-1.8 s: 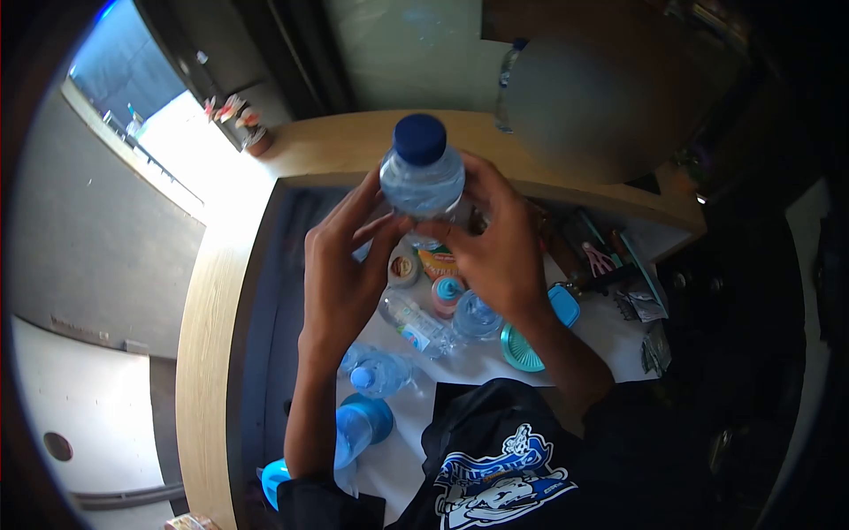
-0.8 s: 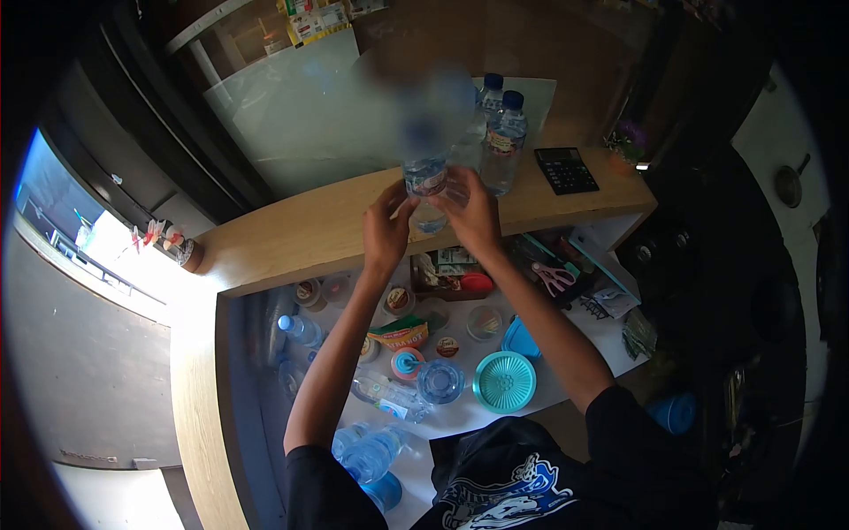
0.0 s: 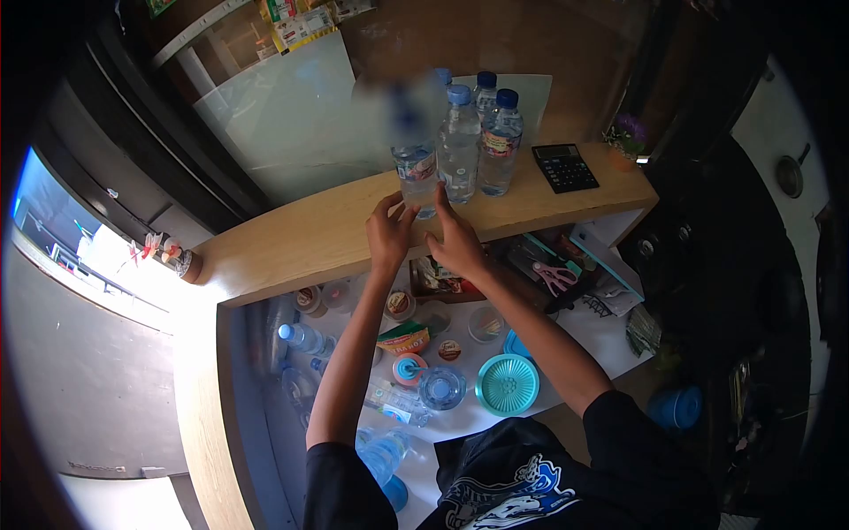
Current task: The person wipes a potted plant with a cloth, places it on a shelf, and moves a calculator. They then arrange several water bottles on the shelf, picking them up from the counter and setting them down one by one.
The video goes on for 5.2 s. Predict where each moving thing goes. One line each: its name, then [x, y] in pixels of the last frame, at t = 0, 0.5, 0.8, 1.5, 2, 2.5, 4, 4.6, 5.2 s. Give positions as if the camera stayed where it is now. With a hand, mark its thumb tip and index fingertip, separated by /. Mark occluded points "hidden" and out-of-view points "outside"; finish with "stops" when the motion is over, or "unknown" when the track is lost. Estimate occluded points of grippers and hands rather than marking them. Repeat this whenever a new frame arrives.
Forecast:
small water bottle with light blue cap: [306, 339] [306, 339] [306, 339] [306, 339] [306, 339] [305, 339] [338, 211] [366, 199] [365, 159]
left hand: [417, 208]/[401, 196] [415, 202]/[398, 188] [413, 205]/[399, 197] [370, 478]/[365, 463] [266, 411]/[267, 399] [303, 352]/[286, 337] [336, 225]/[312, 195] [363, 233]/[353, 217] [369, 200]/[358, 192]
right hand: [426, 236]/[443, 183] [426, 236]/[439, 191] [432, 238]/[440, 191] [429, 282]/[425, 253] [320, 413]/[307, 382] [306, 349]/[308, 320] [335, 225]/[345, 183] [384, 250]/[395, 216] [379, 235]/[392, 198]

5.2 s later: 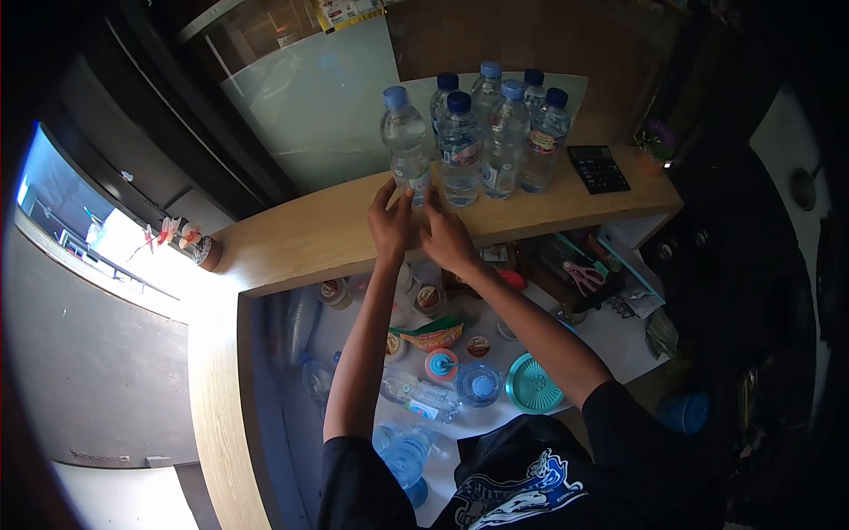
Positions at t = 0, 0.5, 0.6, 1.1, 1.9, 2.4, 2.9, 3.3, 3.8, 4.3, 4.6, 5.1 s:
small water bottle with light blue cap: [407, 148] [410, 135] [410, 134] [403, 118] stops
small water bottle with light blue cap: [386, 437] [386, 437] [386, 437] [386, 437] [367, 448] [359, 438] [314, 428] [372, 263] [414, 188] [420, 181] [419, 169] [417, 158]
left hand: [410, 191]/[396, 182] [412, 175]/[399, 168] [411, 174]/[398, 167] [388, 265]/[380, 255] [383, 466]/[360, 460] [371, 450]/[344, 442] [329, 446]/[289, 419] [373, 310]/[346, 258] [407, 208]/[389, 180] [423, 231]/[408, 215] [425, 219]/[410, 205] [424, 204]/[410, 194]
right hand: [420, 227]/[433, 190] [408, 224]/[424, 184] [408, 222]/[422, 183] [423, 232]/[419, 210] [373, 433]/[351, 427] [371, 446]/[350, 429] [339, 441]/[304, 397] [386, 306]/[373, 247] [412, 208]/[420, 171] [435, 244]/[448, 206] [436, 235]/[447, 194] [433, 226]/[444, 184]

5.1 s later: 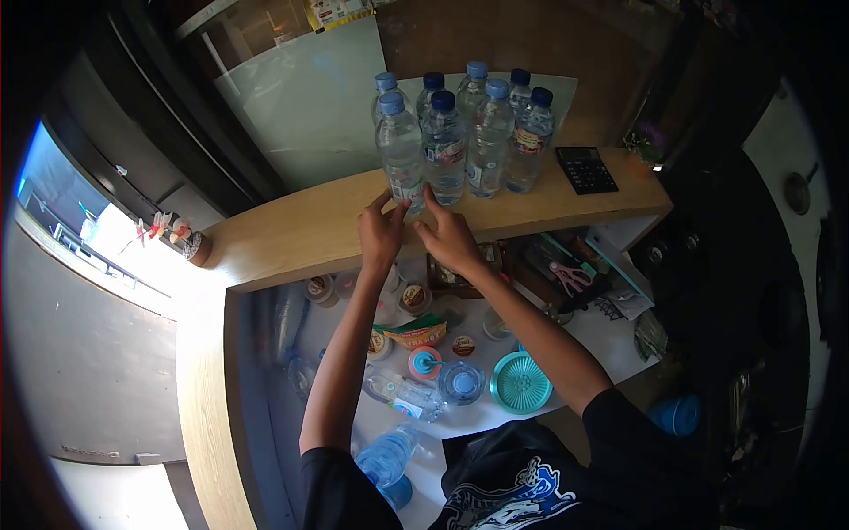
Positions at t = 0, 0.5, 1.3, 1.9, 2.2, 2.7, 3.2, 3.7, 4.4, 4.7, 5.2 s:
large water bottle with light blue cap: [460, 382] [460, 382] [460, 383] [464, 388] [469, 398] [345, 242] [323, 188] [325, 175] [333, 152] [338, 136] [343, 124]
left hand: [409, 202]/[395, 192] [403, 212]/[388, 204] [462, 407]/[429, 384] [465, 408]/[441, 381] [467, 426]/[431, 393] [345, 267]/[325, 230] [324, 198]/[310, 178] [352, 234]/[317, 200] [356, 214]/[336, 193] [356, 196]/[342, 183] [357, 177]/[345, 163]
right hand: [417, 223]/[429, 182] [424, 240]/[432, 207] [469, 399]/[465, 361] [473, 403]/[471, 361] [485, 420]/[477, 357] [352, 280]/[344, 201] [322, 206]/[328, 151] [350, 229]/[365, 176] [372, 247]/[376, 214] [370, 235]/[379, 200] [362, 225]/[378, 188]

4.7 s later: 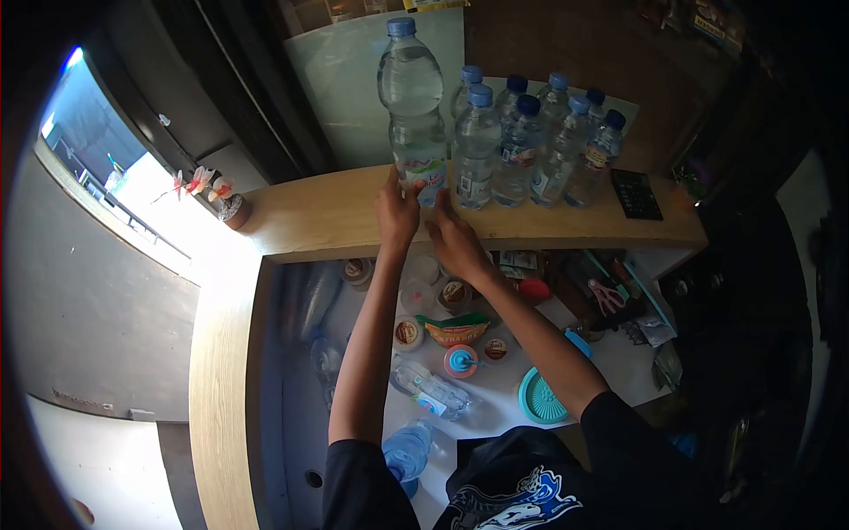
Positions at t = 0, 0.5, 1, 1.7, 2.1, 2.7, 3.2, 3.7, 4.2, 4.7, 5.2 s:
large water bottle with light blue cap: [415, 119] [420, 108] [420, 107] [411, 29] stops
large water bottle with light blue cap: [407, 450] [407, 450] [407, 450] [407, 450] [402, 454] [399, 455] [388, 258] [428, 157] [426, 154] [424, 143] [421, 133]
left hand: [421, 183]/[407, 167] [425, 164]/[413, 148] [417, 170]/[404, 168] [343, 495]/[324, 460] [425, 470]/[386, 465] [412, 469]/[378, 457] [390, 306]/[344, 253] [426, 172]/[415, 147] [432, 225]/[405, 192] [433, 224]/[413, 194] [432, 210]/[415, 183]
right hand: [431, 224]/[444, 191] [421, 213]/[442, 179] [428, 211]/[440, 180] [432, 278]/[437, 259] [427, 461]/[406, 434] [423, 465]/[406, 431] [401, 326]/[407, 229] [425, 175]/[457, 130] [440, 250]/[466, 196] [446, 254]/[460, 202] [452, 245]/[456, 204]

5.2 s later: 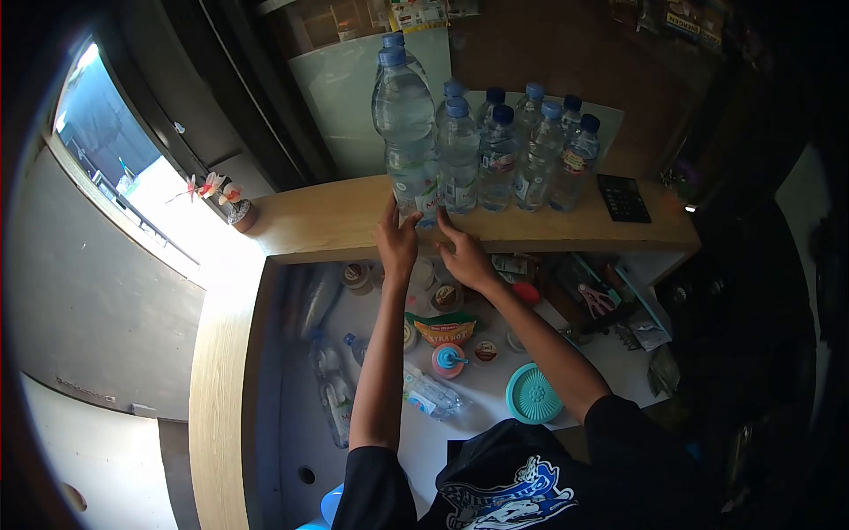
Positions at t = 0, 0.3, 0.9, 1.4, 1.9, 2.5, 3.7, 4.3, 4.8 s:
large water bottle with light blue cap: [427, 394] [427, 394] [427, 394] [427, 394] [380, 384] [379, 396] [303, 207] [329, 169] [338, 161]
left hand: [419, 213]/[404, 189] [419, 212]/[402, 188] [405, 246]/[401, 240] [376, 379]/[376, 376] [375, 375]/[376, 377] [410, 406]/[370, 383] [325, 215]/[304, 183] [346, 183]/[318, 161] [365, 231]/[344, 212]
right hand: [437, 246]/[441, 208] [434, 250]/[441, 206] [434, 259]/[439, 220] [381, 380]/[380, 360] [380, 378]/[389, 355] [402, 405]/[403, 367] [327, 224]/[350, 167] [348, 191]/[368, 149] [374, 261]/[377, 222]

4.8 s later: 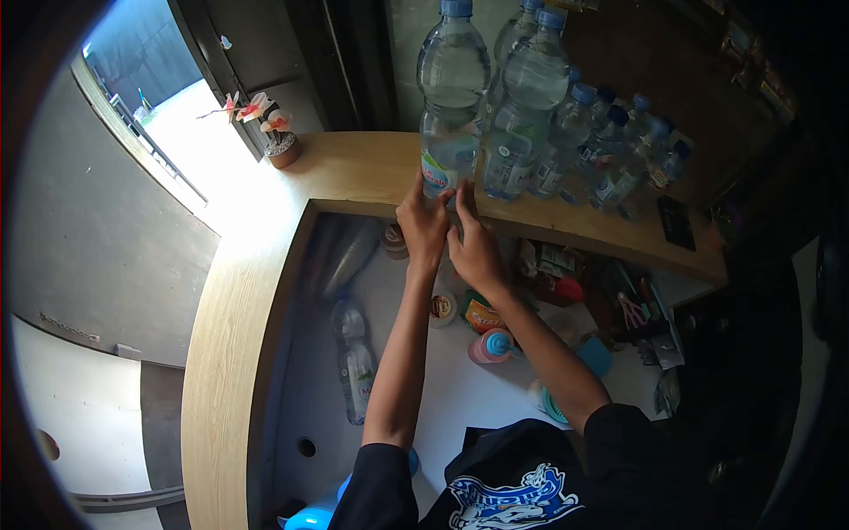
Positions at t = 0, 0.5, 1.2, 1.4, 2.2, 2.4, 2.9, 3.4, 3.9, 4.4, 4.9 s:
large water bottle with light blue cap: [452, 106] [456, 84] [460, 76] [461, 75] [459, 83] stops
large water bottle with light blue cap: [354, 362] [354, 362] [354, 362] [354, 362] [354, 362] [351, 357] [379, 362] [387, 362] [390, 354] [388, 280] [461, 118]
left hand: [445, 193]/[425, 167] [451, 159]/[435, 138] [456, 145]/[435, 125] [455, 145]/[436, 126] [348, 342]/[326, 344] [364, 342]/[335, 340] [391, 354]/[361, 350] [404, 374]/[365, 366] [399, 371]/[376, 355] [398, 313]/[379, 291] [460, 144]/[439, 104]
right hand: [453, 228]/[465, 185] [440, 205]/[459, 166] [437, 184]/[462, 154] [439, 185]/[463, 155] [370, 306]/[371, 293] [369, 346]/[376, 337] [390, 353]/[388, 353] [402, 385]/[403, 343] [409, 377]/[407, 338] [418, 317]/[419, 261] [460, 163]/[491, 116]

